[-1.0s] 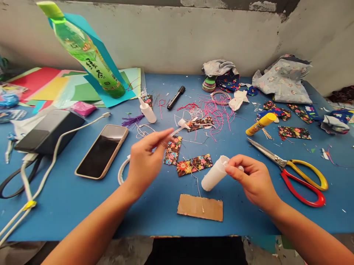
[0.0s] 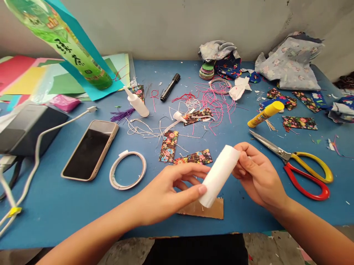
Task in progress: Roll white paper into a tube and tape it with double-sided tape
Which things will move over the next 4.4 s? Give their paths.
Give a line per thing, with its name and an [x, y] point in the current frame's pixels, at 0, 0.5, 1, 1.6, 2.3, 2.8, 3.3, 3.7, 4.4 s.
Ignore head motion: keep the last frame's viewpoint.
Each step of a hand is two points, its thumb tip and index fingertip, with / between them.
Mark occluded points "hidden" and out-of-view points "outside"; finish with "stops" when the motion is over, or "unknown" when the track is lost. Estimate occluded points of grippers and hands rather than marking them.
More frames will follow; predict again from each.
white paper tube: [220, 176] [214, 164] [201, 168] [207, 171] [207, 172] [206, 174] [207, 174] [208, 178] [204, 172]
left hand: [205, 188]/[214, 175] [200, 181]/[207, 164] [199, 170]/[204, 165] [204, 168]/[205, 172] [199, 162]/[201, 167] [204, 164]/[205, 168] [205, 171]/[205, 172] [206, 175]/[203, 172] [202, 175]/[202, 171]
right hand: [239, 151]/[236, 159] [245, 151]/[237, 150] [214, 164]/[201, 163] [211, 165]/[203, 165] [209, 167]/[201, 162] [208, 168]/[205, 167] [208, 172]/[205, 169] [209, 167]/[206, 171] [207, 172]/[203, 170]

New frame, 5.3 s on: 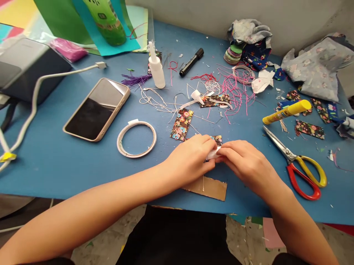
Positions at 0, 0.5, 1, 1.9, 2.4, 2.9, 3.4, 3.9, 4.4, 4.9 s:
white paper tube: [216, 152] [225, 149] [225, 148] [225, 148] [226, 147] [226, 142] [223, 136] [223, 137] [220, 134] [208, 118]
white tape backing strip: hidden hidden hidden hidden hidden hidden hidden hidden [222, 155] [228, 141]
left hand: [215, 157]/[213, 154] [213, 157]/[214, 154] [213, 156]/[213, 154] [213, 162]/[215, 152] [214, 156]/[215, 151] [212, 155]/[213, 154] [210, 152]/[210, 149] [217, 157]/[216, 152] [215, 153]/[214, 154] [204, 132]/[208, 130]
right hand: [221, 157]/[214, 154] [225, 162]/[218, 161] [227, 157]/[219, 157] [227, 158]/[219, 154] [224, 156]/[220, 155] [221, 156]/[220, 156] [220, 153]/[218, 148] [226, 148]/[229, 140] [222, 147]/[226, 144] [236, 131]/[238, 128]

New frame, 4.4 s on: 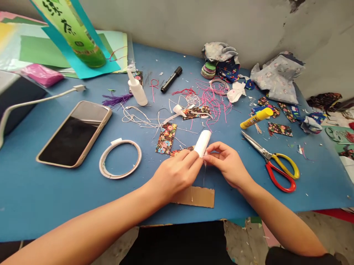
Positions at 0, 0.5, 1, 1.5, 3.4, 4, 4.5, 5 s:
white paper tube: [201, 144] [189, 131] [146, 112] [148, 114] stops
double-sided tape roll: [121, 159] [121, 159] [121, 159] [121, 159] [121, 159] [184, 171] [208, 174] [209, 173]
brown cardboard piece: [193, 197] [193, 197] [193, 197] [201, 187] [210, 165] [211, 171] stops
white tape backing strip: [205, 163] [209, 149] [215, 132] [220, 119] stops
left hand: [198, 162]/[198, 163] [185, 144]/[189, 142] [173, 138]/[169, 136] [190, 160]/[186, 163] unknown
right hand: [203, 157]/[208, 152] [214, 140]/[216, 137] [213, 129]/[210, 128] [216, 181]/[213, 182] [222, 163]/[219, 162] [221, 165]/[214, 145] [221, 164]/[212, 164] [232, 182]/[221, 185]

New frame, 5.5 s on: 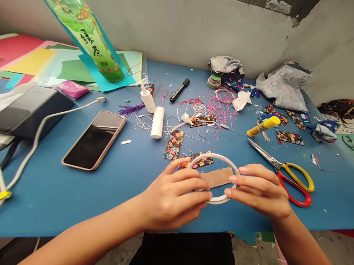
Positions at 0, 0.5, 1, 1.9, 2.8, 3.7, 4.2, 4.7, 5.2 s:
double-sided tape roll: [214, 178] [219, 186] [217, 185] [214, 175] [260, 190] [255, 205] [256, 210] [257, 212] [259, 214]
brown cardboard piece: [216, 177] [216, 177] [216, 177] [216, 177] [228, 181] stops
left hand: [203, 198]/[210, 198] [206, 199]/[208, 192] [203, 192]/[207, 192] [195, 179]/[202, 181] [221, 197]/[218, 187] [224, 198]/[222, 198] [218, 202]/[214, 200] stops
right hand: [235, 186]/[225, 194] [238, 186]/[229, 186] [234, 188]/[225, 185] [231, 184]/[225, 183] [261, 208]/[250, 204] [262, 221]/[251, 217] [271, 238]/[258, 225] [274, 241]/[261, 228] [278, 246]/[263, 233]

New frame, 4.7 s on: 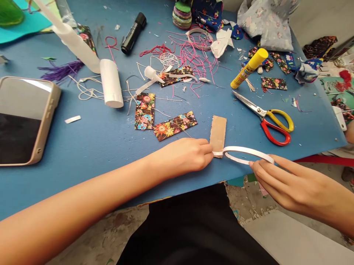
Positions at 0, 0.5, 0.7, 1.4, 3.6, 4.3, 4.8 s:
double-sided tape roll: [248, 157] [249, 158] [248, 159] [244, 158] [240, 144] [242, 150] [242, 149]
red and yellow scissors: [262, 113] [262, 113] [262, 113] [262, 113] [282, 191] [245, 191] [246, 194]
left hand: [206, 158]/[204, 160] [206, 158]/[204, 159] [207, 160]/[203, 160] [198, 160]/[198, 164] [221, 148]/[223, 154] [221, 151]/[227, 157] [220, 151]/[226, 157]
right hand: [263, 177]/[251, 171] [267, 179]/[253, 174] [268, 180]/[254, 175] [264, 176]/[252, 176] [284, 222]/[286, 195] [247, 217]/[250, 198] [260, 220]/[252, 205]

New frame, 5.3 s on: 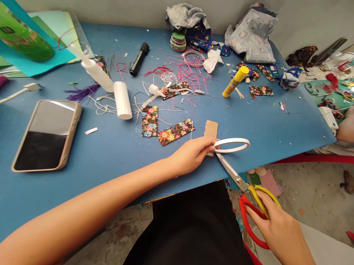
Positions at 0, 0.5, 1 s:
double-sided tape roll: [231, 145] [215, 120] [184, 110]
red and yellow scissors: [243, 186] [251, 143] [253, 144]
left hand: [214, 147]/[219, 151] [207, 133]/[212, 135] [192, 115]/[193, 116]
right hand: [251, 207]/[253, 193] [264, 155]/[260, 144] [212, 166]/[207, 152]

